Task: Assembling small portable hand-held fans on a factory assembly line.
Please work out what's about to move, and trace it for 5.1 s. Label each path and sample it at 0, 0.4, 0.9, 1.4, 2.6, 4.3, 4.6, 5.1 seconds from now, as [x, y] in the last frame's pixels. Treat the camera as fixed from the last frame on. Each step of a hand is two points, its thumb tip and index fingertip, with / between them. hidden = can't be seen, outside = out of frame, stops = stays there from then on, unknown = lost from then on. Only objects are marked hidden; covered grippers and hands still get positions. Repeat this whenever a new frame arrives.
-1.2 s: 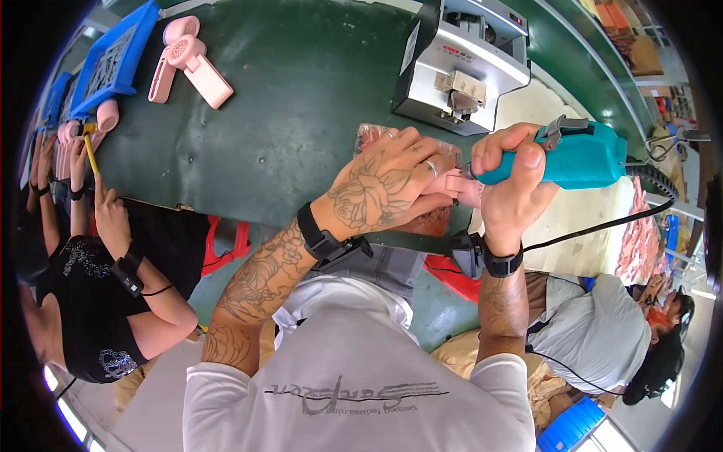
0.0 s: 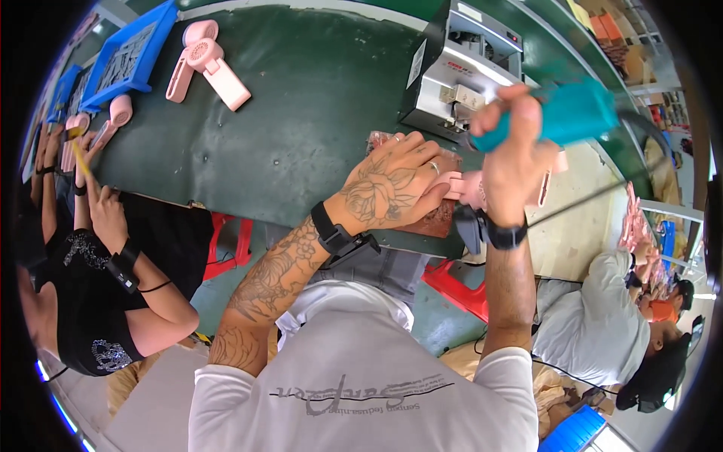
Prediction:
teal electric screwdriver: [550, 118] [560, 190] [553, 191] [551, 188] [560, 303] [573, 152] [561, 149] [550, 141]
pink handheld fan: [453, 185] [453, 186] [454, 187] [452, 185] [547, 161] hidden hidden hidden
pink handheld fan: [183, 70] [183, 70] [183, 70] [183, 70] [183, 70] [459, 179] stops
left hand: [440, 190]/[443, 170] [442, 192]/[436, 175] [439, 189]/[453, 171] [440, 190]/[443, 173] [545, 180]/[533, 159] [451, 194]/[458, 162] unknown
right hand: [530, 98]/[501, 96] [546, 181]/[518, 153] [526, 185]/[507, 171] [524, 178]/[505, 173] [547, 318]/[533, 263] [560, 140]/[528, 119] [548, 137]/[514, 120] [532, 130]/[505, 134]

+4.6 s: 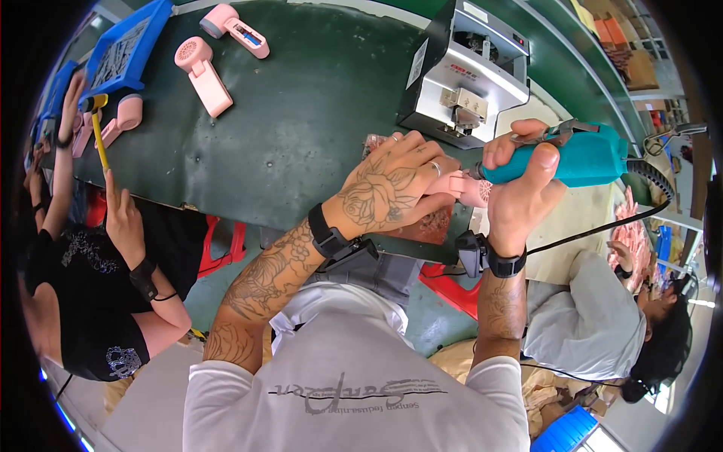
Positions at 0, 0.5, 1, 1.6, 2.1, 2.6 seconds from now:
teal electric screwdriver: [563, 159] [552, 150] [570, 116] [569, 134] [561, 194] [551, 186]
right hand: [551, 147]/[515, 126] [533, 140]/[505, 140] [558, 94]/[520, 82] [556, 111]/[521, 103] [549, 195]/[517, 157] [537, 180]/[507, 168]

